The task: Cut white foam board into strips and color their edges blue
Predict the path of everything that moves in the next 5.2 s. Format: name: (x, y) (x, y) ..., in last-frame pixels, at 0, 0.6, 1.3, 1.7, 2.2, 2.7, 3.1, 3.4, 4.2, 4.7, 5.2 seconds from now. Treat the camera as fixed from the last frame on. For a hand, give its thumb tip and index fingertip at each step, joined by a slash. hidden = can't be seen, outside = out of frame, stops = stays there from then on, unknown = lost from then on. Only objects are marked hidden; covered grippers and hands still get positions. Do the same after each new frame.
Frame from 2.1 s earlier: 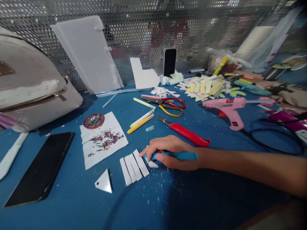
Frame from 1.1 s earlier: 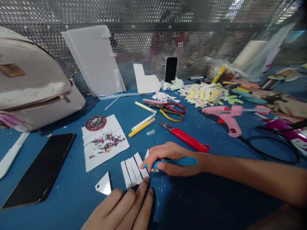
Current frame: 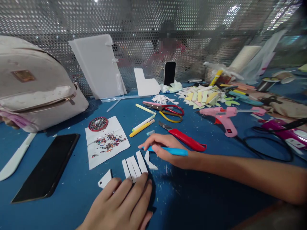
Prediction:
blue marker: (166, 151) (164, 144) (164, 145) (165, 145) (162, 144) (164, 144) (163, 143) stops
left hand: (153, 209)/(152, 187) (161, 207)/(157, 173) (154, 211)/(154, 174) (154, 212)/(154, 175) (154, 212)/(154, 174) (153, 212)/(154, 174) (156, 210)/(156, 174) (155, 208)/(155, 173) stops
right hand: (151, 147)/(146, 150) (149, 139)/(157, 147) (148, 143)/(157, 151) (148, 144)/(157, 152) (147, 142)/(155, 150) (147, 141)/(155, 150) stops

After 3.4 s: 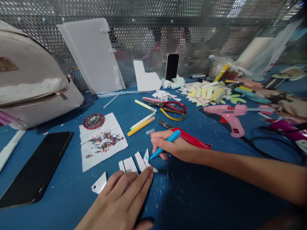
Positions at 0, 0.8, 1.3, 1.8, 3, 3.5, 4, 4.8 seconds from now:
right hand: (147, 140)/(155, 153) (146, 141)/(155, 152) (146, 142)/(154, 152) (147, 140)/(154, 152) (147, 137)/(155, 150) (148, 137)/(155, 148) (149, 135)/(155, 147) (149, 134)/(155, 145)

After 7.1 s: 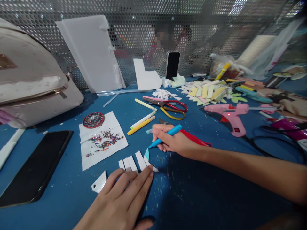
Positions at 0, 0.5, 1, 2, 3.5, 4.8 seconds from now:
blue marker: (165, 137) (166, 142) (166, 143) (167, 144) (167, 142) (159, 142)
left hand: (156, 215)/(156, 176) (153, 214)/(154, 176) (153, 214)/(151, 180) (152, 220)/(152, 174) (153, 218)/(152, 174) (150, 215)/(150, 174)
right hand: (151, 130)/(156, 142) (149, 138)/(156, 147) (148, 142)/(157, 148) (149, 140)/(157, 150) (152, 142)/(148, 141) (140, 139)/(154, 145)

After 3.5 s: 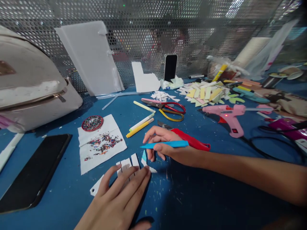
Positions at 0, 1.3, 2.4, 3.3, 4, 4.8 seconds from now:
blue marker: (165, 145) (157, 145) (156, 146) (156, 146) (155, 145) (155, 143)
left hand: (152, 222)/(150, 177) (149, 219)/(149, 177) (150, 218)/(151, 176) (149, 218)/(150, 176) (150, 218)/(151, 176) (149, 215)/(150, 176)
right hand: (150, 145)/(146, 144) (139, 142)/(152, 148) (135, 146)/(152, 152) (133, 152)/(151, 154) (134, 150)/(151, 153) (134, 145)/(150, 152)

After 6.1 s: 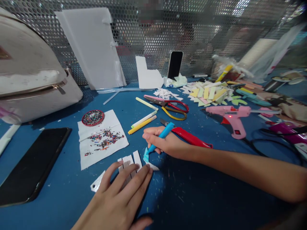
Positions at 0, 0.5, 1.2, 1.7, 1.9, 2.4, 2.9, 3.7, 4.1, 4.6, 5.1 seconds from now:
blue marker: (160, 139) (160, 138) (160, 137) (161, 138) (161, 138) (162, 136) (162, 135) (166, 147) (164, 146) stops
right hand: (139, 139)/(152, 148) (140, 138)/(152, 147) (141, 136)/(153, 145) (140, 135)/(153, 144) (140, 134)/(152, 144) (142, 132)/(153, 143) (142, 131)/(152, 142) (144, 145)/(160, 151) (143, 144)/(160, 149) (142, 144)/(158, 151) (143, 142)/(159, 153)

